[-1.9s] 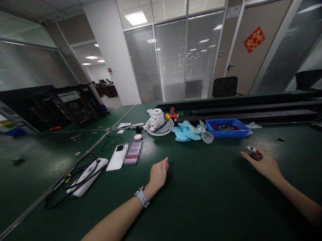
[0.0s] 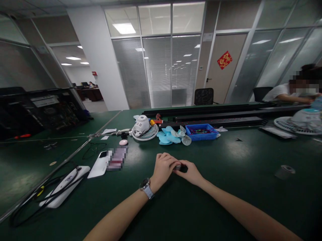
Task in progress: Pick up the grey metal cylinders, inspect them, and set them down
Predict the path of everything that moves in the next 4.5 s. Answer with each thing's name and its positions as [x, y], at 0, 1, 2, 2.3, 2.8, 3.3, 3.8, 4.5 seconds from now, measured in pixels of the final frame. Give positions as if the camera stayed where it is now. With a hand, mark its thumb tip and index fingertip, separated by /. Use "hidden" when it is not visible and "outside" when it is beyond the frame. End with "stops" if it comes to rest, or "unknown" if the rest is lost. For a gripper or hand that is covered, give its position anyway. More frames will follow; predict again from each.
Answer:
grey metal cylinder: [178, 167] [178, 165] [219, 149] [219, 149] [219, 149] [219, 149] [213, 150] [173, 160]
left hand: [179, 162]/[180, 163] [167, 167]/[168, 163] [153, 155]/[157, 161] [154, 155]/[157, 161] [153, 155]/[156, 162] [154, 156]/[156, 162] [153, 161]/[155, 168] [162, 156]/[163, 160]
right hand: [174, 172]/[174, 165] [176, 170]/[176, 162] [172, 172]/[171, 165] [171, 166]/[170, 165] [220, 144]/[219, 143] [222, 145]/[220, 144] [208, 152]/[211, 148] [171, 167]/[171, 159]

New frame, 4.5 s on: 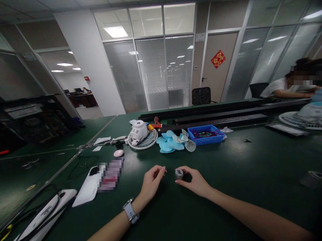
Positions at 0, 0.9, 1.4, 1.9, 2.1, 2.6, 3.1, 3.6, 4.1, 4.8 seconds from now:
grey metal cylinder: [179, 175] [177, 174] [179, 175] [228, 153] [226, 156] stops
small dark metal insert: hidden [171, 166] [170, 181] [169, 181] [169, 181] [169, 181] [169, 181] [229, 145] [225, 148] [225, 149]
left hand: [165, 170]/[167, 175] [169, 171]/[170, 168] [170, 183]/[169, 175] [154, 174]/[157, 173] [153, 176]/[156, 179] [149, 175]/[153, 184] [151, 176]/[154, 182] [154, 175]/[157, 182] [154, 175]/[158, 184] [157, 173]/[159, 179]
right hand: [177, 184]/[175, 173] [175, 184]/[174, 174] [179, 181]/[178, 171] [223, 153]/[227, 150] [222, 158]/[228, 153] [223, 162]/[236, 153] [169, 188]/[168, 179] [230, 143]/[231, 145] [226, 148]/[228, 149] [228, 148]/[225, 149]

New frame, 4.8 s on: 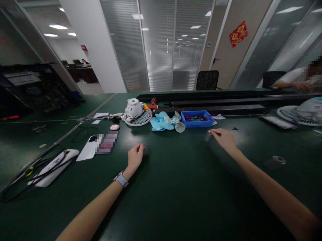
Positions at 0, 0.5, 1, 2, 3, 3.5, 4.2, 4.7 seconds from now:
grey metal cylinder: [209, 137] [211, 136] [165, 155] [172, 152] [205, 141] stops
small dark metal insert: [209, 132] hidden hidden [158, 159] [155, 161] [178, 138] [205, 135] [205, 134]
left hand: [144, 144]/[146, 149] [144, 145]/[147, 150] [160, 161]/[161, 152] [158, 159]/[159, 156] [137, 148]/[146, 151] [141, 148]/[148, 153] stops
right hand: [211, 131]/[209, 132] [204, 139]/[210, 129] [161, 163]/[161, 151] [169, 156]/[170, 148] [164, 160]/[165, 152] [180, 140]/[180, 138] [206, 135]/[205, 135] [205, 136]/[205, 134]

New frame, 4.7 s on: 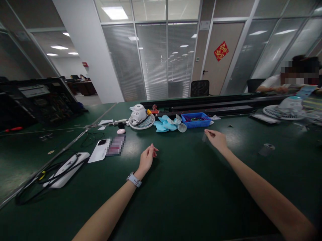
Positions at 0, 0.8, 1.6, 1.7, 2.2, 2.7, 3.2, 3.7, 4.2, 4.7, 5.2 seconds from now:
grey metal cylinder: [205, 137] [171, 149] [171, 149] [171, 149] [211, 131] [210, 132] [210, 132] [210, 132] [210, 132] [211, 131] [170, 151]
small dark metal insert: [205, 131] hidden [164, 153] [164, 154] [164, 155] [164, 155] [173, 138] [212, 127] [211, 128] hidden hidden
left hand: [153, 145]/[157, 151] [154, 145]/[157, 148] [164, 153]/[164, 151] [163, 155]/[164, 153] [148, 142]/[150, 146] [148, 142]/[150, 145] [147, 143]/[150, 146] [148, 143]/[151, 146] [150, 144]/[152, 147] [146, 143]/[148, 148] [149, 144]/[150, 149]
right hand: [205, 133]/[205, 131] [169, 154]/[168, 147] [169, 154]/[169, 147] [169, 154]/[168, 148] [205, 132]/[208, 130] [185, 140]/[183, 132] [181, 140]/[174, 139] [211, 126]/[215, 127] [211, 127]/[215, 130] [207, 134]/[211, 130] [168, 159]/[166, 149]

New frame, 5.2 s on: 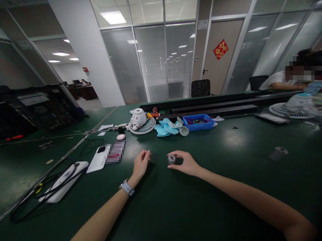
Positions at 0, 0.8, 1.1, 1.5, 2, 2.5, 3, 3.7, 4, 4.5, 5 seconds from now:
grey metal cylinder: [172, 160] [172, 164] [172, 164] [181, 153] [219, 137] [217, 139] [217, 139] [217, 139] [218, 137] [217, 137] [171, 164]
small dark metal insert: hidden [169, 158] [165, 165] [162, 168] [162, 168] [162, 168] [213, 126] [218, 133] hidden hidden hidden
left hand: [149, 151]/[150, 156] [166, 159]/[167, 156] [164, 167]/[165, 164] [156, 156]/[160, 155] [145, 152]/[153, 157] [145, 152]/[152, 156] [148, 153]/[154, 157] [149, 153]/[155, 158] [150, 153]/[155, 158] [151, 154]/[154, 158] [158, 159]/[159, 158]
right hand: [170, 169]/[167, 156] [170, 172]/[168, 160] [171, 172]/[168, 160] [179, 157]/[179, 148] [213, 139]/[219, 135] [162, 173]/[161, 167] [214, 127]/[214, 128] [220, 134]/[218, 133] [214, 139]/[217, 132] [213, 138]/[217, 136] [170, 172]/[168, 162]

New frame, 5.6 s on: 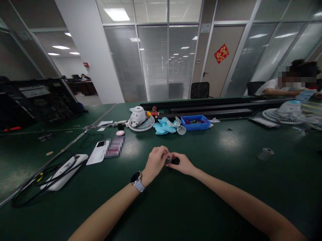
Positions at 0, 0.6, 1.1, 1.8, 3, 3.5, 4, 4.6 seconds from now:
grey metal cylinder: [169, 160] [175, 154] [215, 137] stops
small dark metal insert: hidden [163, 165] [160, 163] [160, 161] [214, 132] hidden hidden hidden
left hand: [168, 153]/[168, 153] [164, 164]/[161, 157] [150, 150]/[151, 153] [148, 149]/[150, 154] [150, 150]/[152, 154] stops
right hand: [167, 166]/[166, 158] [173, 158]/[172, 150] [212, 138]/[216, 136] [162, 160]/[161, 159] [214, 133]/[215, 133] [209, 137]/[217, 132] [210, 137]/[216, 135] [210, 137]/[215, 136]

